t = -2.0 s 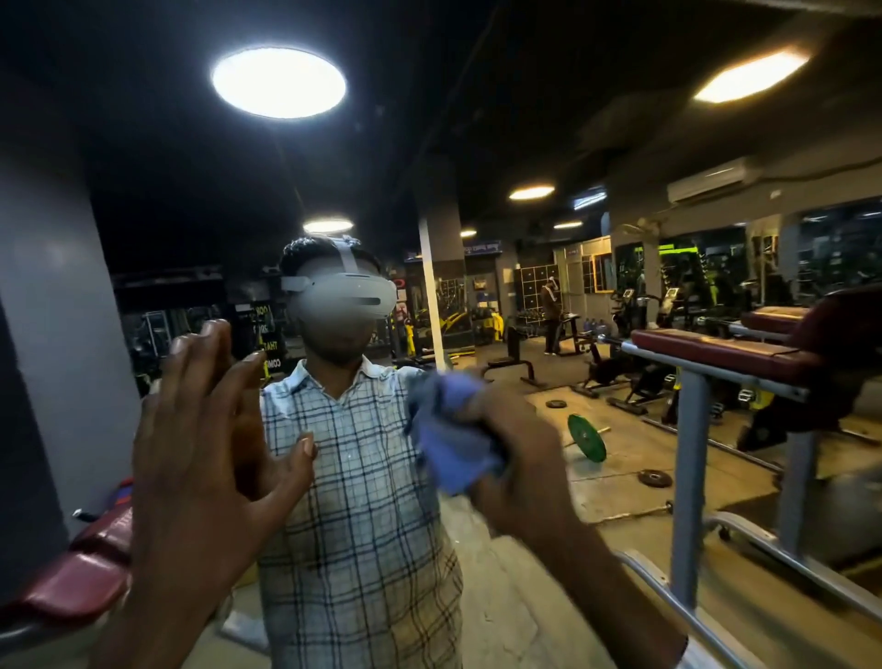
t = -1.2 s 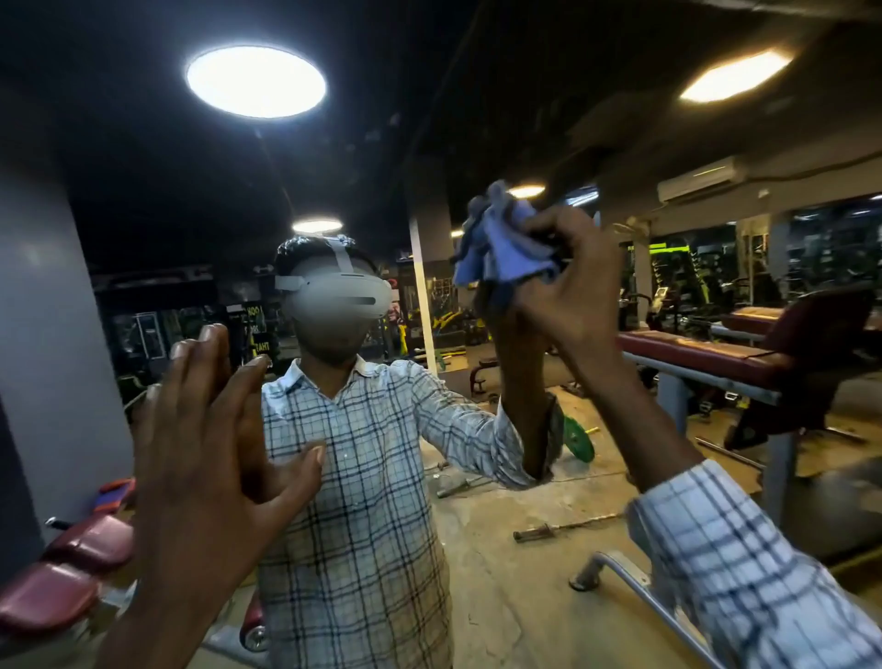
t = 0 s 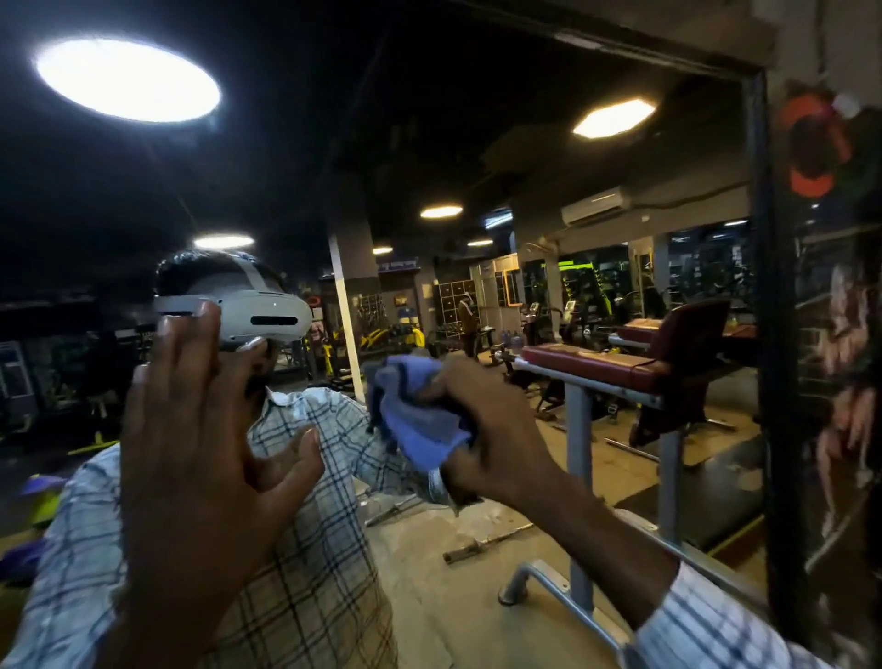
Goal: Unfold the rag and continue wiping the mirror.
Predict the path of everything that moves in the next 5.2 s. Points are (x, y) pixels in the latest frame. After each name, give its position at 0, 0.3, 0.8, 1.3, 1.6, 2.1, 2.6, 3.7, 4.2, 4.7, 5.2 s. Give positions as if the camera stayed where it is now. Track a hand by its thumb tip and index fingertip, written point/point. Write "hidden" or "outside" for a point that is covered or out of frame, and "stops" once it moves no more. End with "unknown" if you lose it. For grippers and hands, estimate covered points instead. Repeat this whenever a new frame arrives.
blue cleaning rag: (420, 411) (522, 260) (569, 261) (573, 267) (596, 314) (614, 324) (634, 299) (611, 150) (624, 256) (683, 297) (726, 249)
left hand: (311, 435)/(250, 346) (389, 410)/(332, 332) (451, 398)/(397, 325) (471, 396)/(419, 322) (476, 398)/(415, 324) (506, 401)/(451, 331) (524, 395)/(478, 331) (536, 387)/(483, 322) (507, 378)/(471, 311) (598, 362)/(554, 308) (639, 357)/(591, 308)
right hand: (427, 418)/(424, 398) (519, 272)/(535, 250) (568, 273)/(585, 251) (566, 275)/(578, 252) (587, 318)/(605, 283) (603, 332)/(615, 300) (631, 298)/(639, 278) (618, 159)/(625, 123) (616, 267)/(628, 240) (670, 309)/(692, 288) (719, 261)/(733, 242)

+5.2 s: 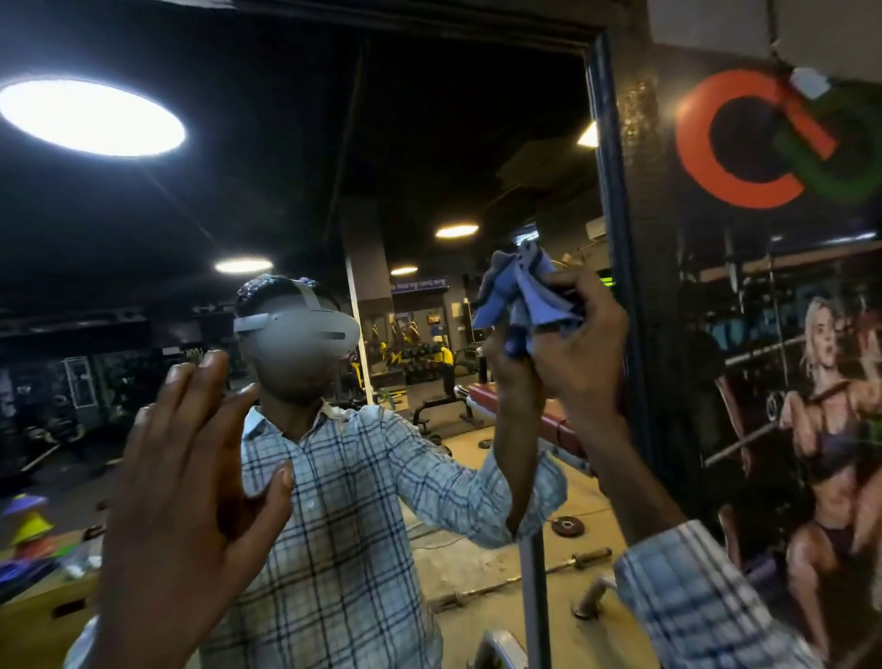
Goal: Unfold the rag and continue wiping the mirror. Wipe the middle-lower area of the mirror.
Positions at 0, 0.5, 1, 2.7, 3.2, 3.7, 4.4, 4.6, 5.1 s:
blue cleaning rag: (532, 291) (606, 306) (614, 422) outside outside outside (769, 636) (742, 491) (534, 454)
left hand: (292, 477)/(253, 391) (383, 468)/(335, 387) (462, 475)/(426, 404) outside outside outside (679, 650)/(657, 596) (584, 583)/(545, 484) (424, 575)/(383, 425)
right hand: (525, 308)/(540, 282) (607, 319)/(614, 299) (601, 430)/(619, 421) unknown

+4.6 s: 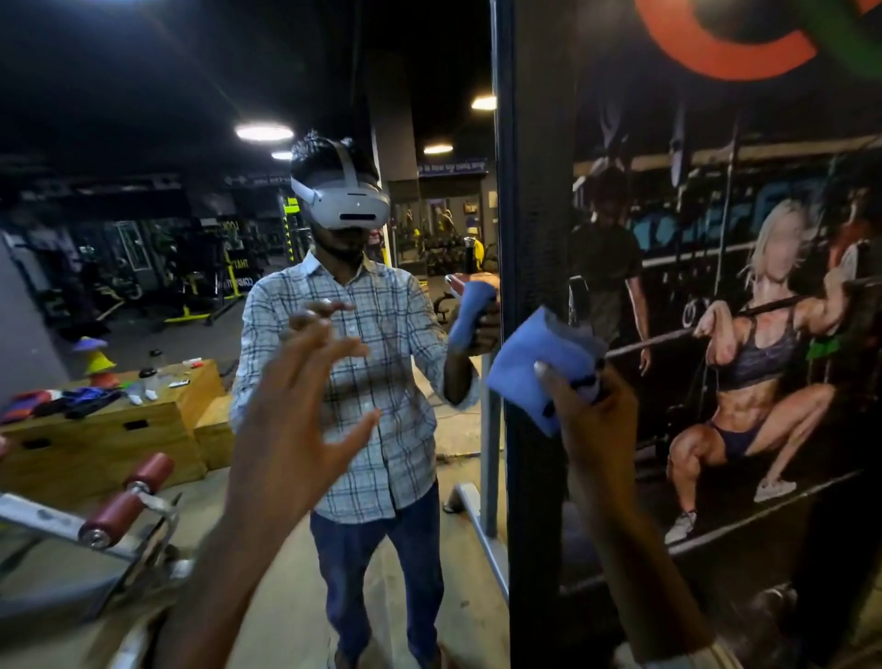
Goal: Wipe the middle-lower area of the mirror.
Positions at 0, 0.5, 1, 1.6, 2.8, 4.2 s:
blue cleaning rag: (544, 368) (385, 323) (401, 254) (398, 430) (451, 248) (143, 494)
left hand: (380, 419)/(358, 342) (273, 403)/(225, 280) (270, 392)/(213, 285) (276, 409)/(230, 336) (250, 470)/(200, 382) (39, 519)/outside
right hand: (531, 364)/(546, 364) (378, 348)/(382, 312) (388, 281)/(400, 260) (407, 446)/(401, 434) (445, 262)/(456, 245) (165, 514)/(132, 486)

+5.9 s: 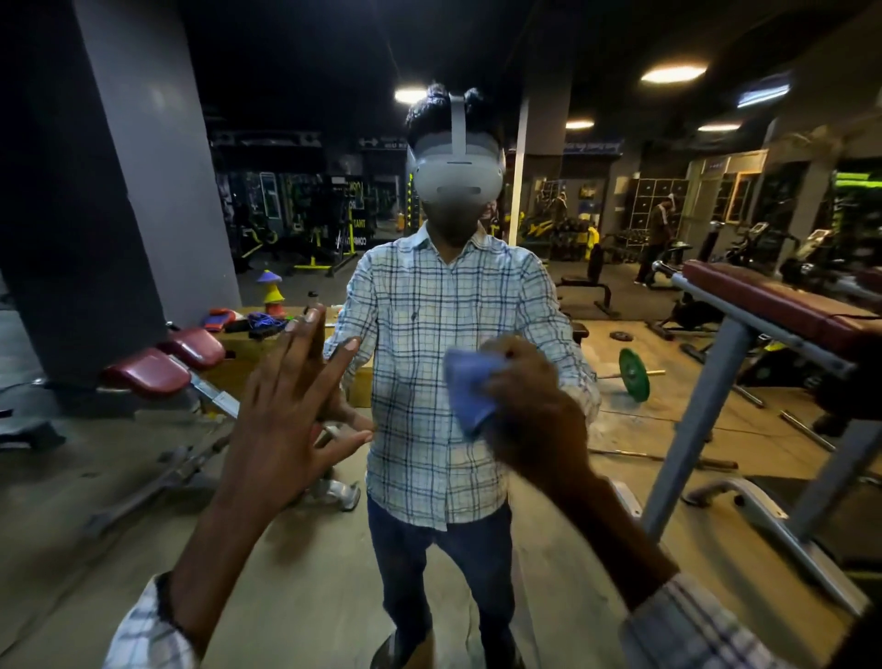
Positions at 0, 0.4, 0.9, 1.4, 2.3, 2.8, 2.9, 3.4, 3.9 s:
blue cleaning rag: (474, 388) (402, 425) (349, 412) (310, 438) (320, 347) (252, 294) (268, 282) (217, 313) (145, 325)
left hand: (366, 429)/(343, 339) (337, 426)/(318, 341) (282, 429)/(261, 348) (243, 435)/(221, 353) (159, 441)/(145, 361) (41, 415)/(55, 346) (55, 419)/(59, 346) (60, 419)/(44, 341) (55, 418)/(42, 341)
right hand: (475, 405)/(477, 375) (403, 450)/(405, 415) (359, 418)/(352, 411) (365, 410)/(364, 385) (327, 353)/(335, 343) (248, 298)/(262, 296) (268, 289)/(273, 289) (217, 325)/(211, 316) (141, 342)/(140, 331)

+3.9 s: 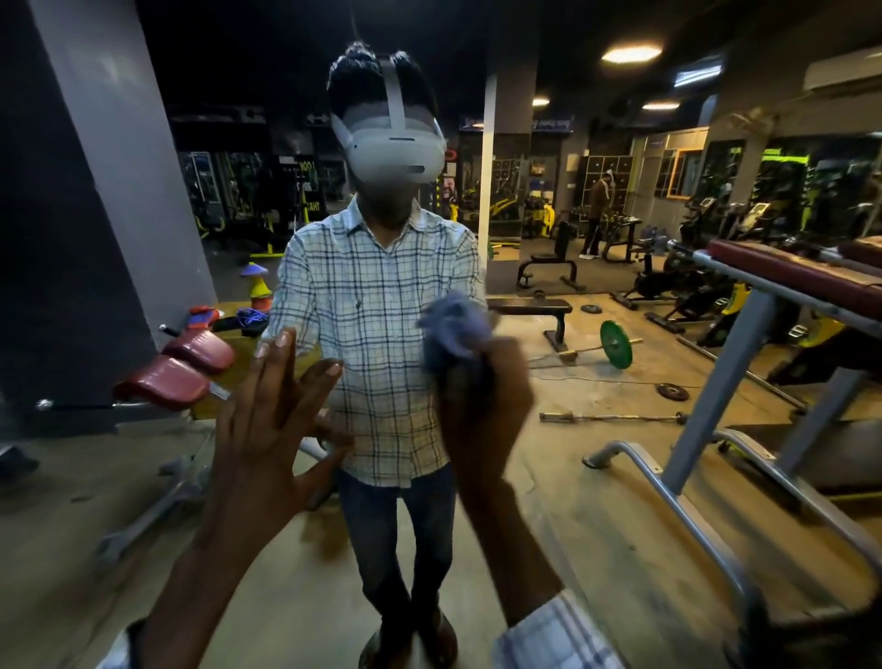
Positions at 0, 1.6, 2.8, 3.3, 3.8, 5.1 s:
blue cleaning rag: (456, 338) (356, 467) (281, 307) (269, 259) (140, 486) outside
left hand: (347, 440)/(326, 362) (271, 461)/(255, 380) (116, 479)/(93, 403) (130, 480)/(33, 396) (22, 503)/outside outside
right hand: (448, 355)/(458, 345) (356, 495)/(354, 472) (279, 319)/(278, 308) (266, 264)/(280, 258) (150, 495)/(146, 465) outside

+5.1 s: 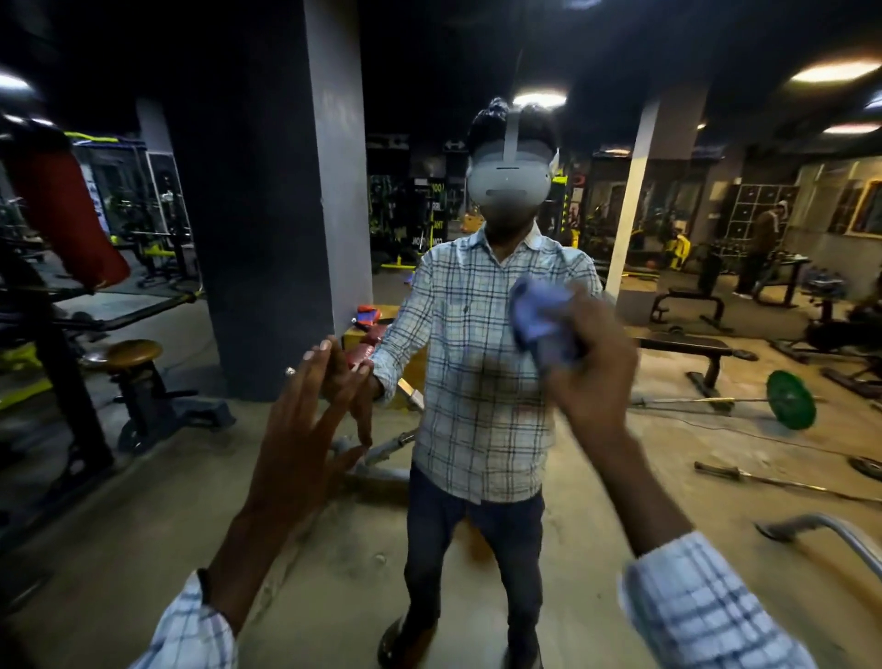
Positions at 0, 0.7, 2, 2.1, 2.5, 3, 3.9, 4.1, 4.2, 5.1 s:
blue cleaning rag: (543, 321) (423, 325) (289, 397) (284, 427) (259, 364) (272, 280) (184, 352) (138, 380) (120, 404) (187, 436)
left hand: (366, 453)/(355, 369) (291, 441)/(277, 373) (244, 444)/(225, 372) (246, 443)/(227, 375) (198, 434)/(186, 371) (120, 437)/(99, 356) (112, 434)/(98, 357) stops
right hand: (539, 328)/(547, 311) (425, 334)/(420, 323) (293, 405)/(289, 400) (282, 441)/(284, 441) (256, 371)/(258, 364) (270, 294)/(274, 283) (186, 363)/(181, 349) (146, 388)/(126, 372) (107, 419)/(119, 403) (168, 451)/(181, 432)

